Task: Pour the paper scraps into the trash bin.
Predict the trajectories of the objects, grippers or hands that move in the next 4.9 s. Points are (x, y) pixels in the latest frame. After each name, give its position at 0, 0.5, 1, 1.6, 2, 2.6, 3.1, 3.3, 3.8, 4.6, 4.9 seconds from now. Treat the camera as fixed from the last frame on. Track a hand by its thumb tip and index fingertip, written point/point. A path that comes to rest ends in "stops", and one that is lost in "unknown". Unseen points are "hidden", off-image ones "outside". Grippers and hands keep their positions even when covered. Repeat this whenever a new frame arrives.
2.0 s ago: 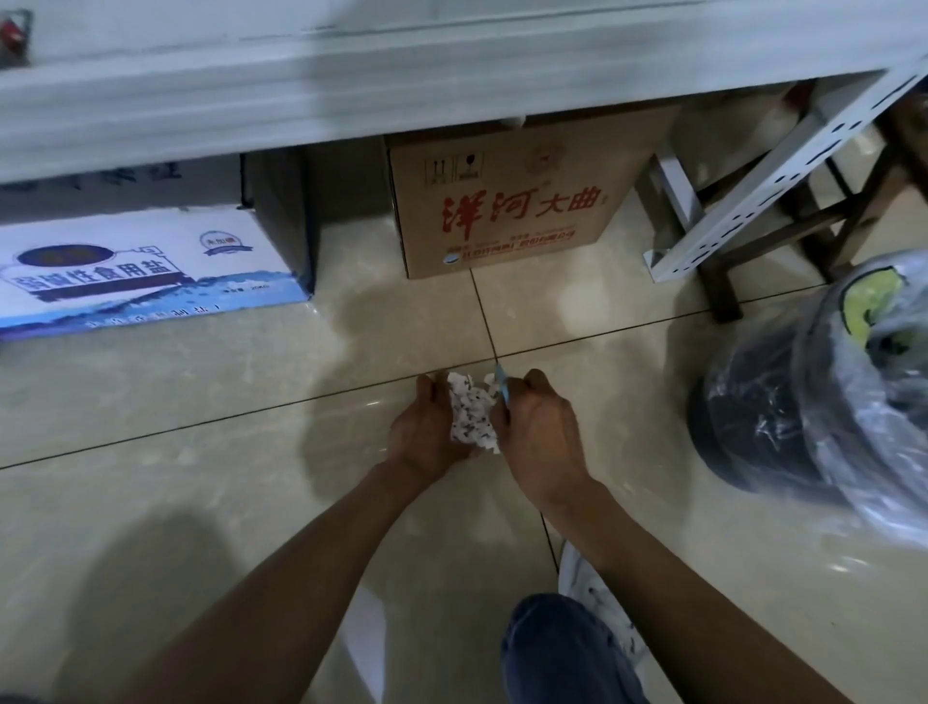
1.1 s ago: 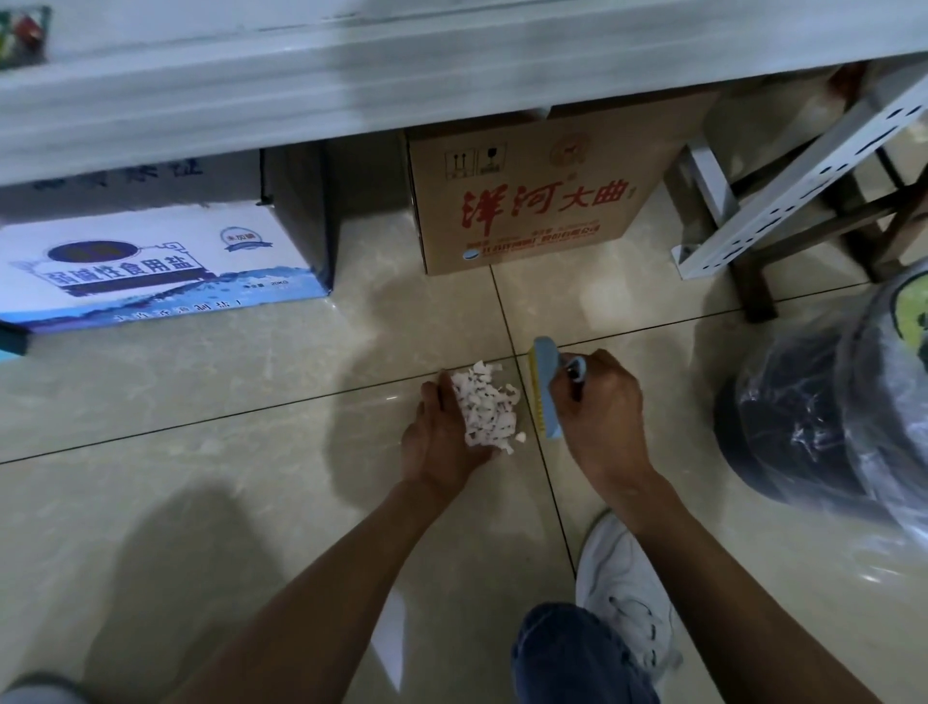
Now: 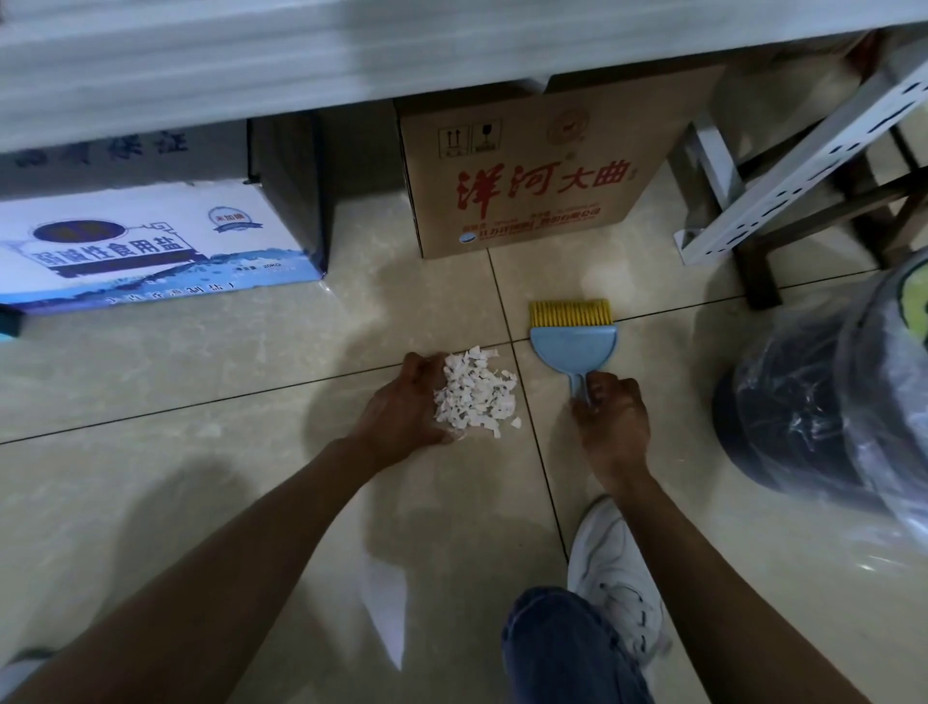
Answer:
pile of white paper scraps: (476, 392) (479, 391) (475, 400) (474, 393) (472, 395) (477, 342) (551, 283) (683, 262) outside outside outside
left hand: (455, 439)/(442, 350) (465, 437)/(447, 335) (469, 433)/(475, 346) (473, 413)/(472, 377) (469, 411)/(465, 380) (467, 354)/(460, 351) (529, 295)/(529, 296) (662, 270)/(657, 262) outside outside (677, 325)/(681, 334)
right hand: (578, 400)/(588, 385) (491, 436)/(521, 367) (489, 442)/(477, 351) (475, 404)/(472, 372) (478, 406)/(475, 384) (475, 360)/(488, 363) (545, 310)/(555, 308) (675, 294)/(689, 303) outside outside (776, 320)/(766, 328)

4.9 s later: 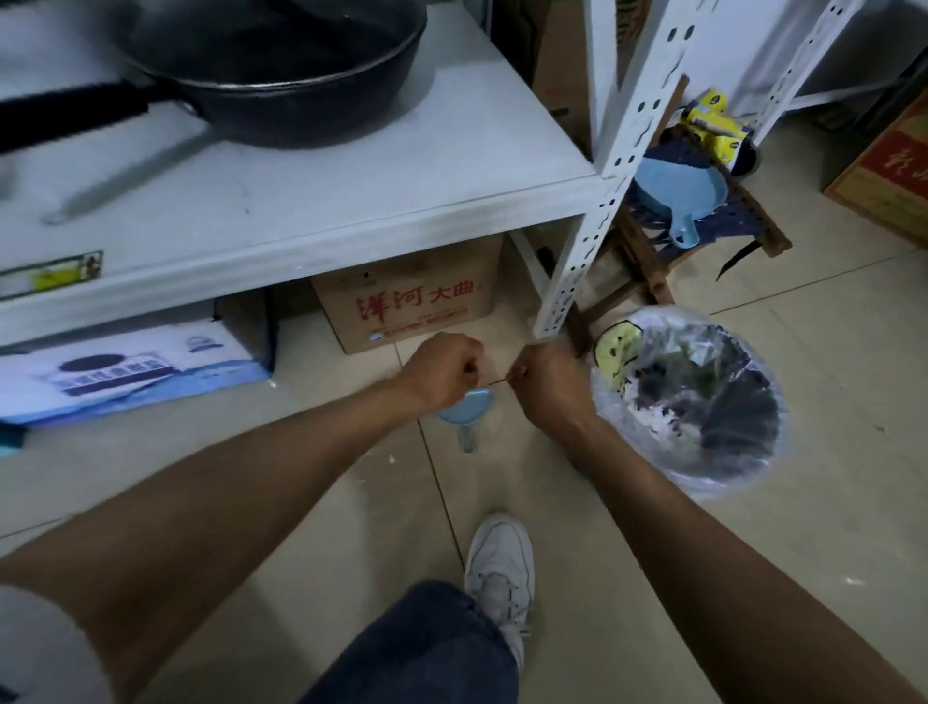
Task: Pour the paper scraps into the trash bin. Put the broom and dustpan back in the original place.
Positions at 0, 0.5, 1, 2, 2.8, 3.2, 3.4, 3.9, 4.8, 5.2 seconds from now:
small blue hand broom with yellow bristles: (465, 406) (465, 406) (465, 406) (465, 406) (465, 406) (465, 406) (465, 406) (449, 401) (546, 314) (720, 206)
left hand: (466, 378)/(470, 383) (342, 475)/(339, 470) (364, 487)/(361, 481) (516, 353)/(511, 357) (653, 373)/(661, 358) (490, 357)/(489, 354) (450, 407)/(442, 405) (453, 435)/(454, 437) (536, 353)/(535, 367) (695, 257)/(696, 262)
right hand: (521, 369)/(524, 374) (391, 460)/(398, 456) (388, 466)/(393, 459) (540, 360)/(541, 367) (702, 362)/(693, 369) (535, 356)/(527, 353) (495, 414)/(492, 415) (455, 436)/(472, 427) (544, 361)/(540, 361) (707, 269)/(698, 258)

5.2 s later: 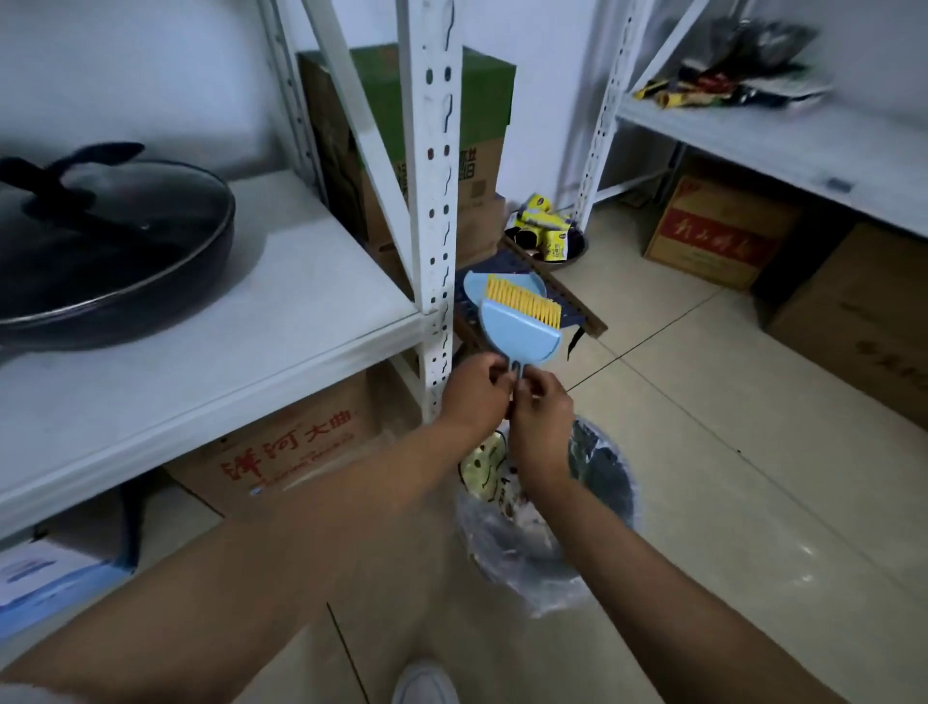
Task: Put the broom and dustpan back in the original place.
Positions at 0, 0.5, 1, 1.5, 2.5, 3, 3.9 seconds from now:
small blue hand broom with yellow bristles: (519, 327) (514, 287) (513, 295) (511, 294) (509, 298) (515, 305) (515, 305)
left hand: (511, 374)/(515, 375) (518, 327)/(524, 324) (517, 337)/(524, 330) (511, 338)/(510, 322) (505, 327)/(509, 321) (453, 426)/(463, 440) (457, 512)/(439, 497)
right hand: (523, 382)/(517, 372) (524, 325)/(517, 327) (523, 326)/(520, 324) (525, 327)/(522, 321) (531, 322)/(524, 325) (640, 400)/(600, 419) (620, 507)/(628, 486)

